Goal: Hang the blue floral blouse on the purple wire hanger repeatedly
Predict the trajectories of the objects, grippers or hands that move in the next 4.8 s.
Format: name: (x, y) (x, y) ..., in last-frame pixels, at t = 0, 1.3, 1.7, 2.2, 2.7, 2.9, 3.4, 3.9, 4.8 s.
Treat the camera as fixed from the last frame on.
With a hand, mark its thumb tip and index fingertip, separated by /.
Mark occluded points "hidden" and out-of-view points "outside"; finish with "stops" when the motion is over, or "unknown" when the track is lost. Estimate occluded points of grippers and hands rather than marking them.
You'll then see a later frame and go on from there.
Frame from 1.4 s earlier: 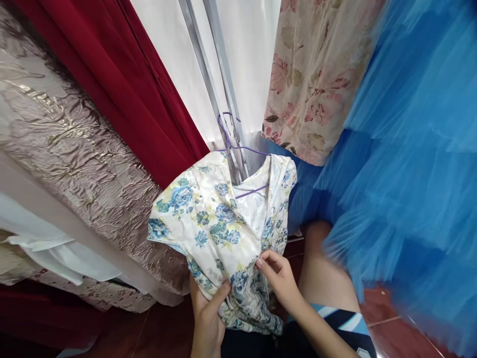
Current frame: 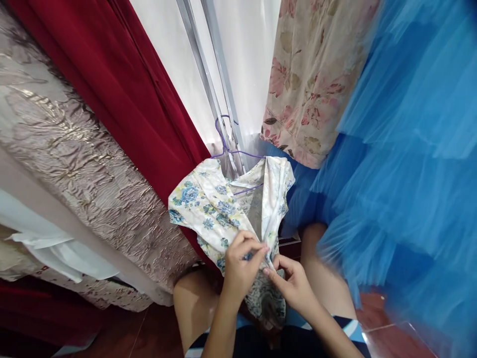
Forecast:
blue floral blouse: (235, 219) (234, 216) (229, 203) (264, 229) (255, 260) (261, 262) (273, 269) (285, 243) (222, 226)
left hand: (263, 246)/(266, 251) (225, 186)/(231, 182) (156, 175)/(151, 176) (218, 222)/(221, 223) (260, 232)/(263, 222) (246, 245)/(248, 251) (267, 272)/(273, 256) (231, 272)/(224, 283) (173, 200)/(179, 206)
right hand: (267, 270)/(277, 279) (234, 186)/(238, 196) (251, 210)/(260, 216) (259, 234)/(262, 238) (257, 223)/(267, 230) (269, 218)/(274, 223) (283, 228)/(278, 223) (313, 206)/(309, 193) (266, 195)/(269, 195)

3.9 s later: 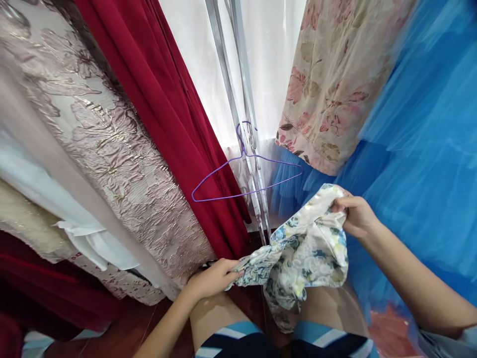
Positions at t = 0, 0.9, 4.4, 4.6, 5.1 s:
blue floral blouse: (302, 249) (237, 227) (249, 230) (244, 234) (255, 239)
purple wire hanger: (246, 173) (246, 173) hidden hidden (257, 168)
left hand: (245, 274)/(238, 284) (193, 199)/(197, 206) unknown
right hand: (333, 213)/(329, 200) (282, 200)/(285, 199) (271, 273)/(269, 263) (269, 277)/(266, 259) (275, 263)/(280, 258)

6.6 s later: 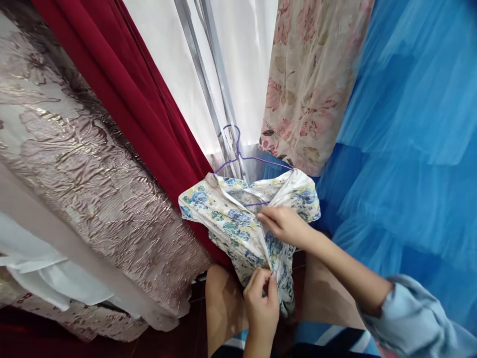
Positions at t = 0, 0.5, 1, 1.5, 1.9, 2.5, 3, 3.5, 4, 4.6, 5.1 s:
blue floral blouse: (252, 227) (252, 229) (253, 226) (250, 220) (249, 222) (250, 223) (252, 224) (248, 213) (254, 222) (255, 208) (272, 216)
left hand: (273, 277)/(276, 290) (271, 288)/(272, 299) (288, 284)/(290, 296) (280, 290)/(281, 302) (280, 295)/(281, 308) (291, 302)/(293, 317) (247, 193)/(250, 182) (213, 168)/(216, 167) (244, 208)/(249, 202) (191, 196)/(196, 191) (236, 242)/(237, 247)
right hand: (260, 216)/(268, 225) (278, 199)/(287, 207) (249, 184)/(256, 191) (264, 237)/(255, 224) (268, 234)/(266, 235) (247, 177)/(248, 176) (258, 190)/(259, 191) (258, 203)/(259, 204) (263, 218)/(264, 220) (262, 220)/(264, 222) (263, 244)/(262, 243)

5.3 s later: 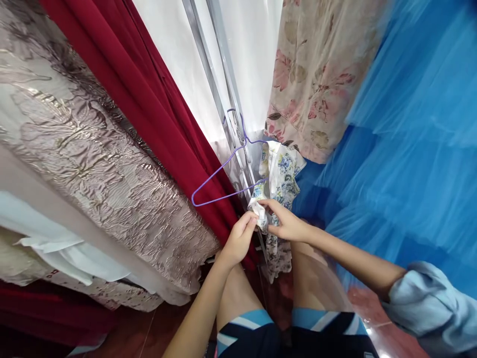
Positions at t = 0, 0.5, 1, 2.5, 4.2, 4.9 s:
blue floral blouse: (277, 194) (280, 222) (286, 268) (243, 233) (251, 215) (164, 242)
purple wire hanger: (243, 166) (243, 166) (243, 166) (243, 166) (249, 142) (244, 154)
left hand: (257, 218)/(260, 224) (262, 220)/(265, 228) (282, 260)/(301, 249) (180, 200)/(185, 204) (201, 156)/(205, 151) unknown
right hand: (268, 227)/(257, 205) (286, 195)/(284, 202) (271, 235)/(268, 235) (284, 188)/(271, 180) unknown

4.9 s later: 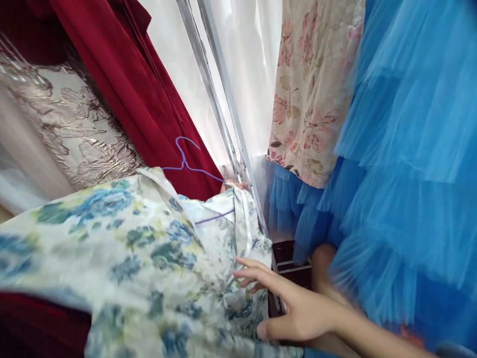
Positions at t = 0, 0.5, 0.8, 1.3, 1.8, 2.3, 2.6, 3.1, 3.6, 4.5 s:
blue floral blouse: (168, 264) (238, 254) (235, 258) (249, 240) (259, 232) (254, 231) (257, 230) (263, 227) (257, 235) (245, 225)
right hand: (265, 347)/(237, 277) (264, 300)/(262, 284) (261, 283)/(266, 301) (275, 296)/(279, 311) (274, 294)/(277, 307) (276, 300)/(278, 297) (276, 297)/(280, 303) (277, 288)/(283, 295) (273, 262)/(273, 264) (252, 212)/(259, 224)

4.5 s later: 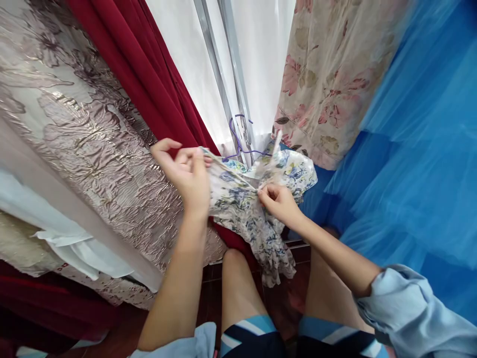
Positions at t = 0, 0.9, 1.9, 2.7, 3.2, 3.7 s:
blue floral blouse: (253, 204) (274, 218) (270, 268) (241, 223) stops
left hand: (202, 153)/(183, 149) (228, 224)/(230, 223) (232, 262)/(231, 273) (185, 199)/(191, 202) (185, 201)/(195, 193) (189, 191)/(202, 179)
right hand: (260, 191)/(266, 203) (274, 240)/(280, 246) (287, 207)/(286, 208) (268, 192)/(275, 199) stops

